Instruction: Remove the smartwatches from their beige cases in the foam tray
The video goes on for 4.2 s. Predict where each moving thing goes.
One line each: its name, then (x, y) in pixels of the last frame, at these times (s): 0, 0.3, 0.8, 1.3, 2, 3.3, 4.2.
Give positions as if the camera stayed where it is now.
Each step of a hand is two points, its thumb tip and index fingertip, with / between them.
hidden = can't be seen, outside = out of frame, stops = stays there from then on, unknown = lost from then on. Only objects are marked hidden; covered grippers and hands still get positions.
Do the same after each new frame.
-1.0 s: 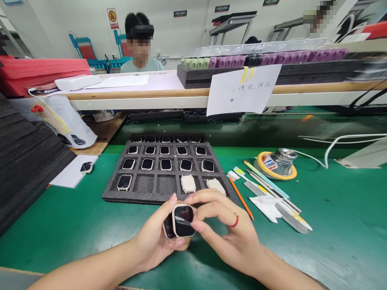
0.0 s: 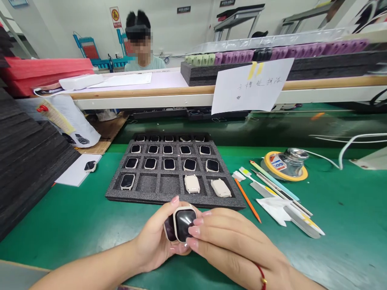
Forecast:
beige smartwatch: (185, 224) (187, 227) (188, 227) (168, 184) stops
beige smartwatch: (170, 228) (174, 231) (171, 230) (186, 238) (184, 221) (179, 216) (181, 215)
left hand: (181, 194)/(193, 219) (181, 197)/(194, 222) (181, 193)/(195, 216) (202, 218)/(198, 235) (184, 193)/(198, 214) (171, 189)/(189, 207) (176, 189)/(190, 208)
right hand: (212, 245)/(189, 239) (187, 247)/(183, 215) (187, 241)/(185, 208) (172, 188)/(169, 173) (194, 191)/(189, 179) (182, 238)/(183, 209) (185, 219)/(188, 223)

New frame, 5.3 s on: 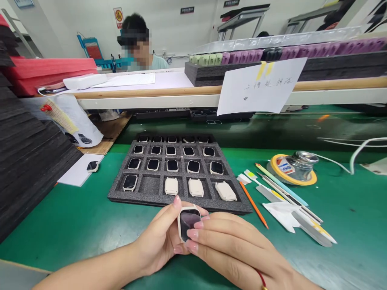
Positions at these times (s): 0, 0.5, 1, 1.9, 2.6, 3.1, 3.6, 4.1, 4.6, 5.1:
beige smartwatch: (189, 224) (189, 227) (186, 221) (150, 184) stops
beige smartwatch: (130, 182) (130, 182) (130, 182) (127, 186) (132, 163) (139, 163) (175, 213) (185, 224) (192, 229) (190, 229)
beige smartwatch: (134, 164) (134, 164) (134, 164) (134, 164) (134, 167) (130, 164) (166, 209) (177, 225) (182, 230) (180, 227)
beige smartwatch: (216, 168) (216, 168) (216, 168) (214, 167) (195, 162) (195, 173) (204, 215) (205, 231) (212, 233) (210, 233)
beige smartwatch: (193, 166) (193, 166) (193, 166) (193, 166) (192, 169) (188, 173) (190, 216) (195, 227) (202, 231) (201, 231)
left hand: (184, 193)/(202, 216) (181, 194)/(194, 217) (180, 192)/(191, 210) (133, 181)/(137, 183) (137, 160)/(134, 160) (148, 166)/(142, 164) (185, 196)/(189, 200) (186, 198)/(201, 209) (184, 199)/(203, 212) (217, 264)/(197, 215)
right hand: (213, 257)/(189, 244) (185, 246)/(186, 209) (183, 239)/(181, 205) (207, 161)/(206, 163) (189, 160)/(191, 159) (189, 176)/(190, 165) (193, 222)/(194, 200) (181, 237)/(175, 194) (180, 246)/(190, 185) (181, 251)/(191, 186)

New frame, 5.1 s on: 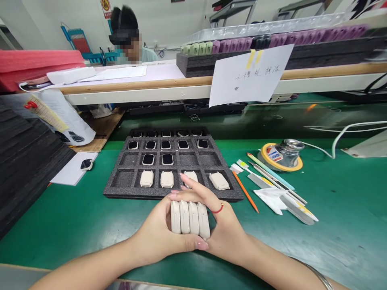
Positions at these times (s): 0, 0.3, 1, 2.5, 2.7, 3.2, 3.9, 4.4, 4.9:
left hand: (211, 247)/(192, 205) (212, 248)/(194, 204) (210, 249)/(194, 201) (211, 245)/(200, 210) (210, 244)/(197, 212) (209, 244)/(196, 209) (204, 244)/(196, 201) (188, 219)/(193, 197) (198, 223)/(194, 196)
right hand: (176, 239)/(184, 176) (177, 241)/(184, 178) (177, 239)/(188, 177) (179, 232)/(190, 170) (179, 233)/(192, 168) (178, 234)/(191, 168) (177, 235)/(190, 170) (180, 228)/(187, 170) (178, 228)/(188, 178)

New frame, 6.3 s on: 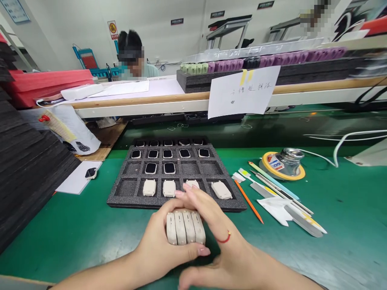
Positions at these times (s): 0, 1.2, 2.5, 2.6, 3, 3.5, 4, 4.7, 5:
beige smartwatch: (180, 227) (177, 218) (165, 223) (165, 223) (165, 220) (166, 218) (166, 218) (160, 221) (170, 224)
beige smartwatch: (171, 228) (170, 217) (159, 218) (159, 217) (159, 215) (160, 214) (160, 213) (154, 218) (164, 226)
beige smartwatch: (198, 228) (196, 231) (187, 226) (187, 226) (187, 223) (185, 218) (188, 221) (208, 167) (207, 168)
beige smartwatch: (189, 227) (185, 221) (172, 225) (172, 225) (173, 222) (173, 221) (173, 220) (166, 215) (181, 222)
left hand: (210, 249)/(194, 208) (197, 218)/(200, 212) (171, 204)/(197, 218) (172, 206)/(195, 213) (176, 206)/(191, 206) (178, 207)/(187, 206) (177, 202)/(185, 207) (169, 192)/(179, 205) (173, 195)/(187, 212)
right hand: (182, 270)/(190, 193) (182, 238)/(180, 188) (187, 241)/(187, 202) (195, 236)/(193, 200) (216, 247)/(195, 242) (192, 239)/(183, 221) (188, 236)/(180, 200) (212, 165)/(204, 160) (183, 245)/(186, 222)

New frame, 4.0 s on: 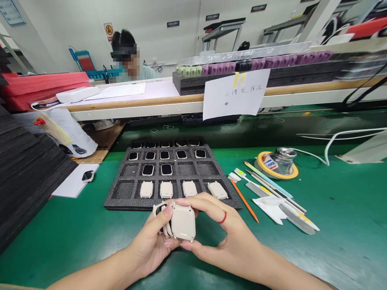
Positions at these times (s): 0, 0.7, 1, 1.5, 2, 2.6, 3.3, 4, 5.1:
beige smartwatch: (163, 220) (157, 223) (166, 226) (170, 233) (165, 231) (165, 228) (164, 227) (177, 225) (179, 227)
beige smartwatch: (157, 215) (151, 220) (161, 229) (165, 234) (161, 232) (161, 231) (156, 219) (164, 229) (165, 232)
beige smartwatch: (184, 222) (205, 168) stops
beige smartwatch: (169, 222) (163, 216) (178, 224) (182, 231) (179, 230) (176, 225) (182, 228) (186, 169) (186, 169)
left hand: (174, 204)/(182, 208) (165, 194)/(176, 206) (170, 197)/(184, 214) (176, 201)/(189, 221) (173, 200)/(189, 217) (172, 199)/(184, 217) (172, 203)/(185, 211) (174, 200)/(189, 217) (172, 199)/(190, 221)
right hand: (184, 238)/(176, 202) (208, 166)/(201, 161) (179, 246)/(182, 223) (196, 206)/(200, 215) (203, 202)/(202, 200) (184, 246)/(175, 234) (183, 239)/(175, 205) (189, 198)/(184, 187) (199, 227)/(190, 230)

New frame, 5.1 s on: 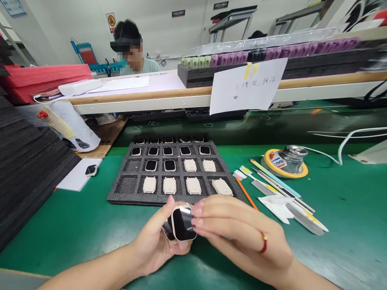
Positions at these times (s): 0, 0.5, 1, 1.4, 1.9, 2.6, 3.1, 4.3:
beige smartwatch: (183, 223) (186, 226) (184, 223) (136, 177) (124, 185) stops
beige smartwatch: (168, 228) (172, 226) (169, 225) (127, 176) (144, 202) (184, 223) (183, 226) (184, 229)
left hand: (175, 195)/(194, 218) (182, 201)/(191, 223) (173, 195)/(184, 211) (139, 172)/(139, 173) (144, 173)/(154, 198) (177, 198)/(195, 222) (173, 199)/(201, 212) (175, 199)/(187, 220)
right hand: (204, 224)/(195, 227) (181, 248)/(177, 211) (186, 237)/(182, 203) (195, 218)/(189, 188) (193, 222)/(188, 208) (195, 215)/(194, 222) (212, 206)/(211, 201) (183, 245)/(180, 211)

